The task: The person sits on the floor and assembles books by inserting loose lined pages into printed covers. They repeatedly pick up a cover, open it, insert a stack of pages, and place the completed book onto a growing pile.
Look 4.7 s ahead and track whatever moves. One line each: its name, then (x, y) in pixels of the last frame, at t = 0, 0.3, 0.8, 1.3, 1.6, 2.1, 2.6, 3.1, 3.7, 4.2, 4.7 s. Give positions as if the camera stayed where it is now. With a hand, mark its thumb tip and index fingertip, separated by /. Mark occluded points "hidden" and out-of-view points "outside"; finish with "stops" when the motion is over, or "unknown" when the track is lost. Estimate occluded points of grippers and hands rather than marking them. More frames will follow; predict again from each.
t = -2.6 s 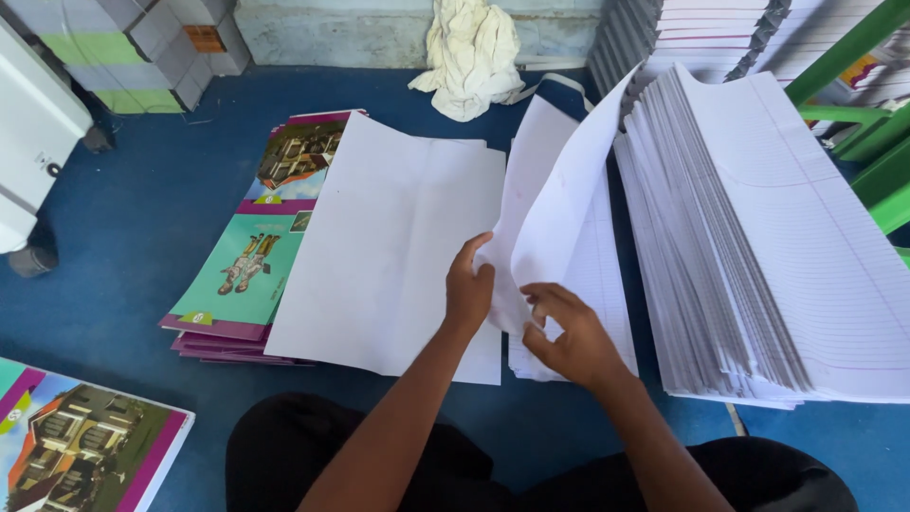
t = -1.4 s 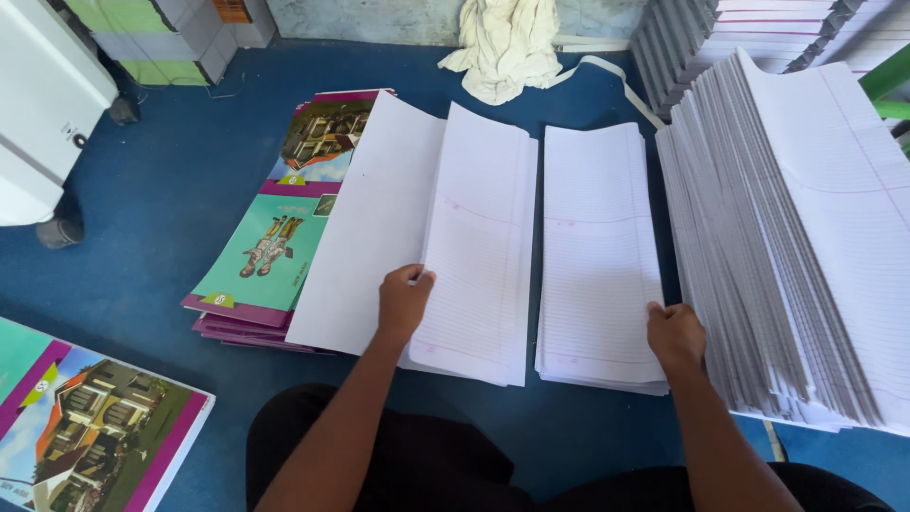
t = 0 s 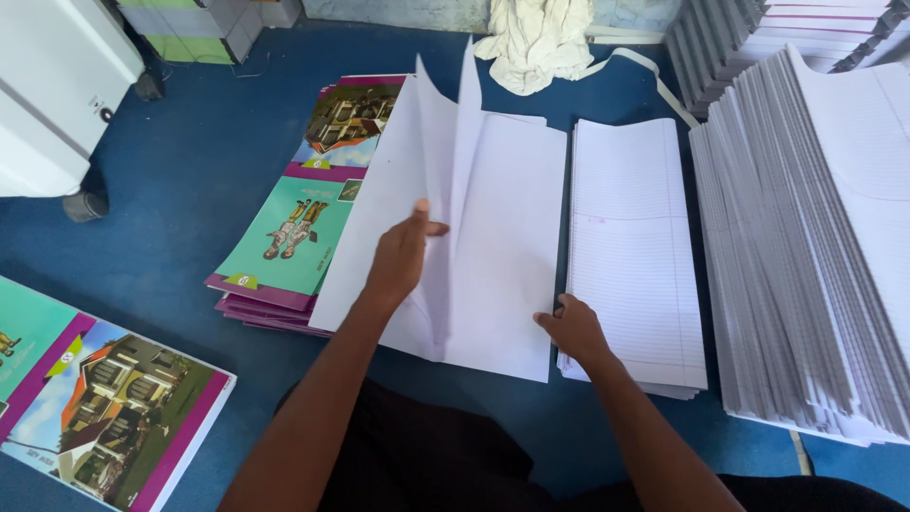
folded lined sheets: (445, 213) (453, 230) (453, 230) (453, 234) (451, 230) (437, 225) (435, 221) (455, 225) (525, 235) (541, 242) (545, 244)
left hand: (423, 207)/(442, 230) (422, 240)/(422, 220) (354, 250)/(335, 222) (359, 252)/(336, 230) (357, 254)/(338, 239) (344, 250)/(345, 245) (338, 249)/(340, 249) (363, 255)/(364, 250) (435, 273)/(435, 273) stops
right hand: (538, 317)/(566, 297) (560, 276)/(557, 301) (557, 261)/(557, 294) (527, 292)/(547, 301) (519, 293)/(549, 278) (519, 279)/(554, 279) (522, 286)/(529, 302) (558, 266)/(559, 272) (638, 286)/(645, 287) (641, 296)/(663, 284) (786, 230)/(811, 211)

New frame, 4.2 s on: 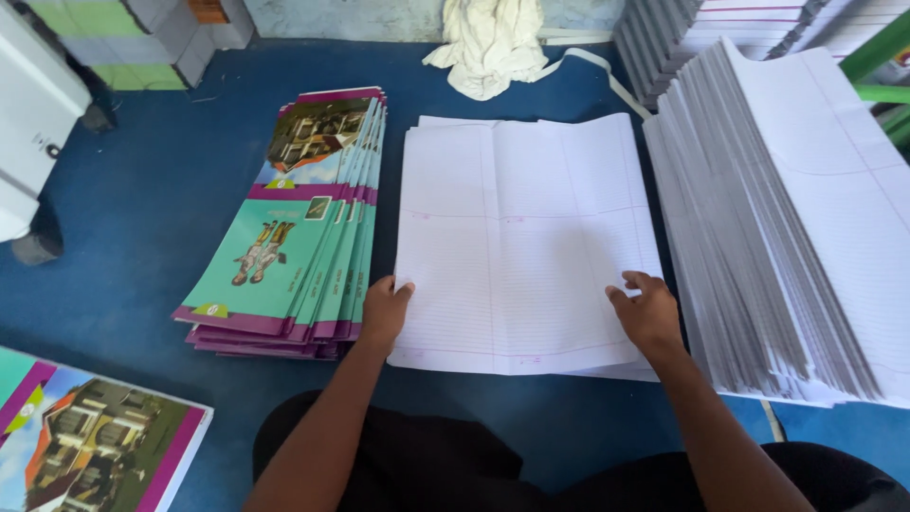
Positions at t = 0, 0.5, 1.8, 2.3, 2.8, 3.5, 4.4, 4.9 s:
folded lined sheets: (509, 245) (514, 246) (511, 248) (502, 247) (498, 247) (488, 247) (489, 220) hidden
thick folded bunch of lined pages: (832, 206) (832, 206) (836, 212) (801, 228) (792, 227) (752, 178) (549, 239) (571, 325)
white printed index and picture sheet: hidden hidden hidden hidden hidden hidden (498, 143) (531, 232)
left hand: (410, 286)/(411, 287) (411, 285)/(412, 288) (409, 285)/(410, 288) (404, 280)/(403, 284) (403, 278)/(403, 284) (402, 269)/(398, 271) (490, 253)/(482, 243) (507, 242)/(511, 259)
right hand: (610, 289)/(630, 275) (733, 215)/(754, 195) (826, 230)/(904, 248) (801, 242)/(858, 280) (797, 246)/(854, 269) (805, 193)/(821, 182) (584, 254)/(584, 247) (578, 269)/(574, 262)

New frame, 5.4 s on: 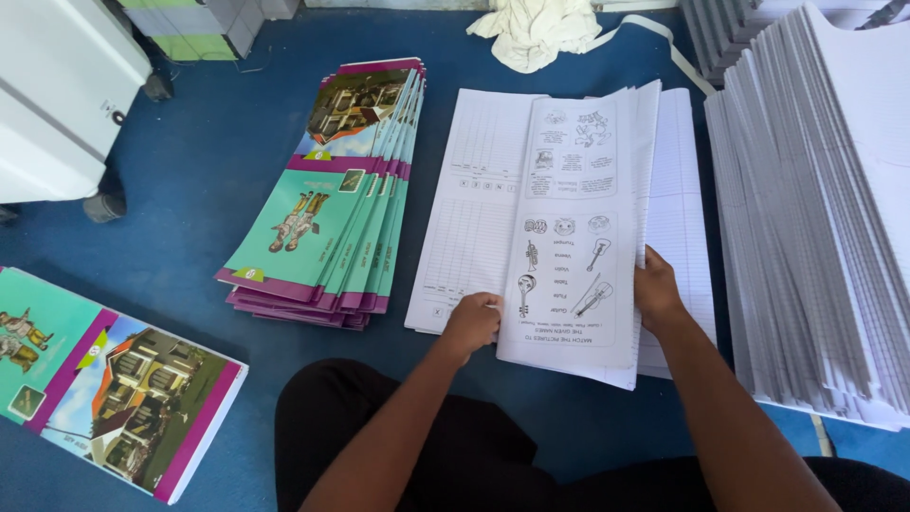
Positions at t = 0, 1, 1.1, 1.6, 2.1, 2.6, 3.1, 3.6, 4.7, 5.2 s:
white printed index and picture sheet: (576, 232) (574, 231) (573, 232) (568, 233) (568, 234) (565, 237) (562, 235) (564, 235) (553, 239) (562, 235)
left hand: (496, 314)/(508, 307) (497, 358)/(509, 308) (498, 358)/(509, 309) (498, 303)/(509, 309) (500, 310)/(499, 287) (500, 284)/(509, 292) (505, 285)/(515, 292) (514, 286)/(524, 293) (506, 293)/(510, 296) (503, 289)/(514, 295)
right hand: (614, 257)/(613, 254) (617, 260)/(617, 246) (616, 260)/(616, 248) (613, 261)/(613, 248) (610, 258)/(607, 247) (606, 260)/(603, 249) (600, 252)/(597, 245) (604, 251)/(604, 249) (582, 280)/(585, 278) (590, 274)/(596, 269)

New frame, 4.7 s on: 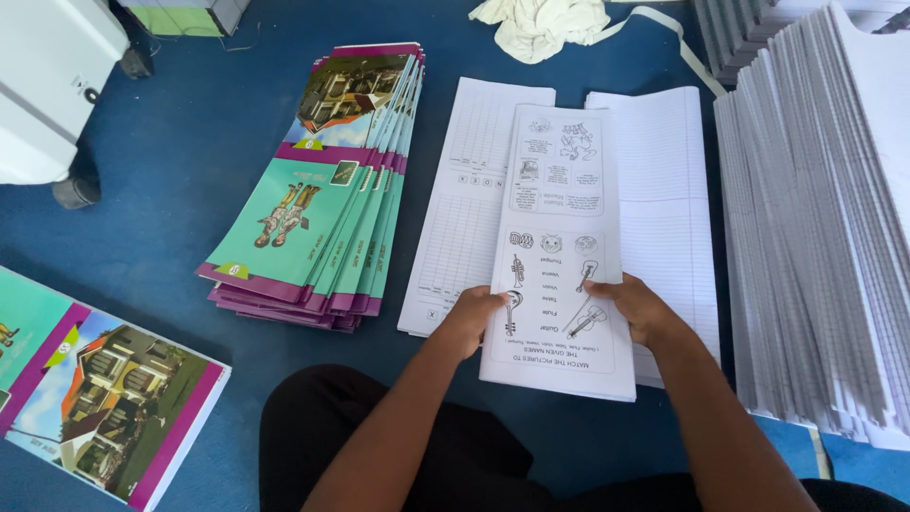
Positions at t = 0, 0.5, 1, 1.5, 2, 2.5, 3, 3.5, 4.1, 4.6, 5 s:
white printed index and picture sheet: (557, 242) (567, 238) (566, 248) (600, 240) (621, 242) (617, 242) (618, 242) (619, 243) (624, 244) (647, 234) (656, 228)
green and purple notebook cover: (318, 159) (318, 159) (318, 159) (318, 159) (318, 159) (317, 162) (358, 154) (510, 103) (511, 203) (515, 215) (516, 218)
left hand: (507, 296)/(510, 298) (504, 292)/(515, 298) (515, 300)/(520, 303) (479, 273)/(481, 268) (357, 243)/(306, 210) (351, 251)/(336, 243) (362, 236)/(357, 223) (452, 180)/(449, 177) (440, 230)/(456, 228) (455, 300)/(445, 259) (494, 335)/(487, 289)
right hand: (586, 285)/(588, 282) (595, 281)/(600, 274) (589, 294)/(589, 293) (617, 285)/(620, 277) (634, 295)/(640, 290) (631, 295)/(636, 289) (631, 293)/(636, 287) (632, 294)/(636, 289) (638, 292)/(645, 285) (672, 281)/(678, 273) (678, 275)/(686, 270)

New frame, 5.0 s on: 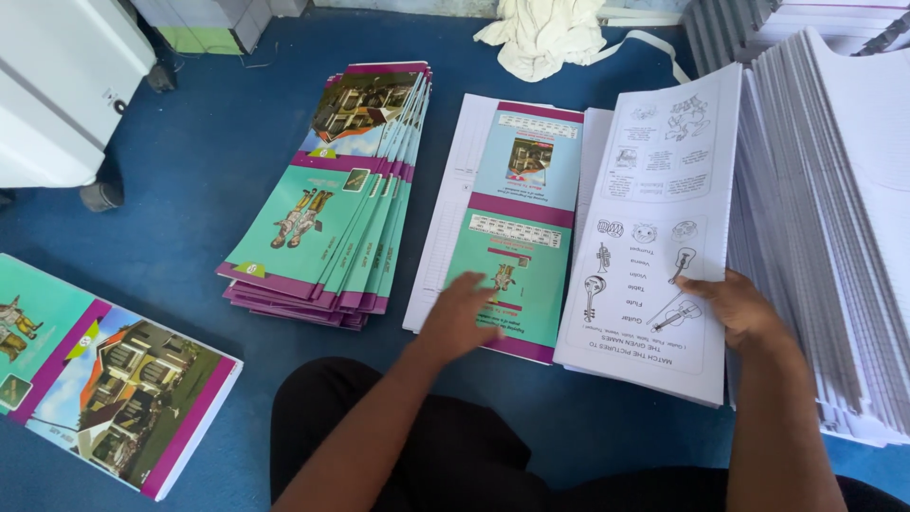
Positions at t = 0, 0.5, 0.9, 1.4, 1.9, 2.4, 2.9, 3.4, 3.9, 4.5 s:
white printed index and picture sheet: (654, 235) (648, 238) (645, 239) (618, 238) (578, 245) (552, 316) (581, 206) (575, 202) (568, 170) hidden
green and purple notebook cover: (520, 223) (513, 219) (509, 213) (512, 206) (513, 182) (512, 193) (508, 202) stops
left hand: (498, 335)/(492, 290) (489, 355)/(495, 302) (493, 336)/(495, 301) (485, 285)/(496, 286) (477, 273)/(488, 278) (501, 301)/(511, 290) (441, 248)/(432, 227) (444, 255)/(442, 236) stops
right hand: (675, 279)/(683, 275) (670, 281)/(680, 278) (670, 281)/(680, 278) (635, 275)/(638, 269) (587, 264)/(589, 258) (558, 260)/(560, 258) (551, 250)/(552, 247) (549, 246)/(551, 245) (546, 236)/(544, 237) (536, 240)/(545, 238)

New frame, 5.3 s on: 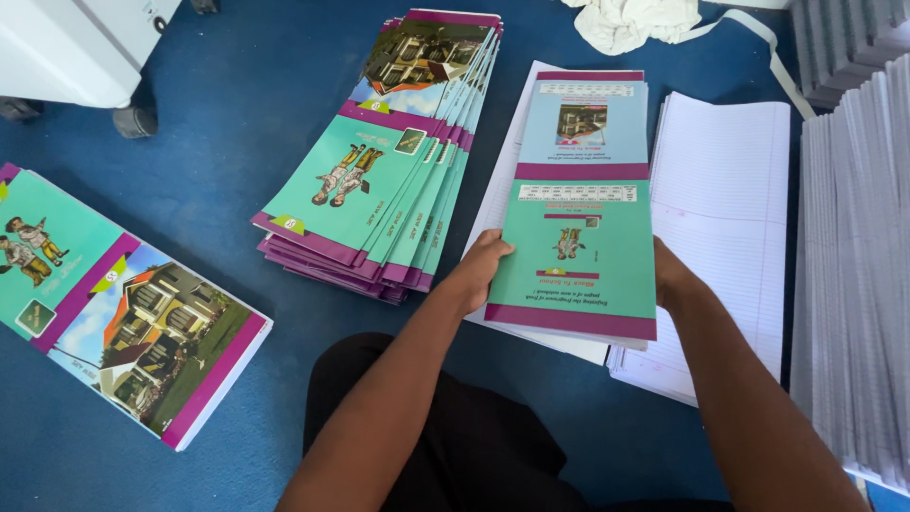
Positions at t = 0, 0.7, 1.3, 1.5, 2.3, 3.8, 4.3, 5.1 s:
green and purple notebook cover: (580, 196) (568, 203) (570, 211) (573, 217) (626, 142) (685, 46) (677, 63) (620, 70)
left hand: (510, 243)/(511, 234) (506, 250)/(516, 250) (508, 258)/(516, 259) (514, 254)/(521, 253) (568, 166)/(567, 157) (575, 158)/(578, 142) (582, 174)/(583, 157) (576, 172)/(573, 147)
right hand: (593, 249)/(601, 236) (584, 254)/(578, 225) (619, 220)/(602, 235) (610, 243)/(607, 240) (655, 222)/(658, 198) (659, 203)/(670, 174) (652, 205)/(670, 175) (717, 151)/(715, 129)

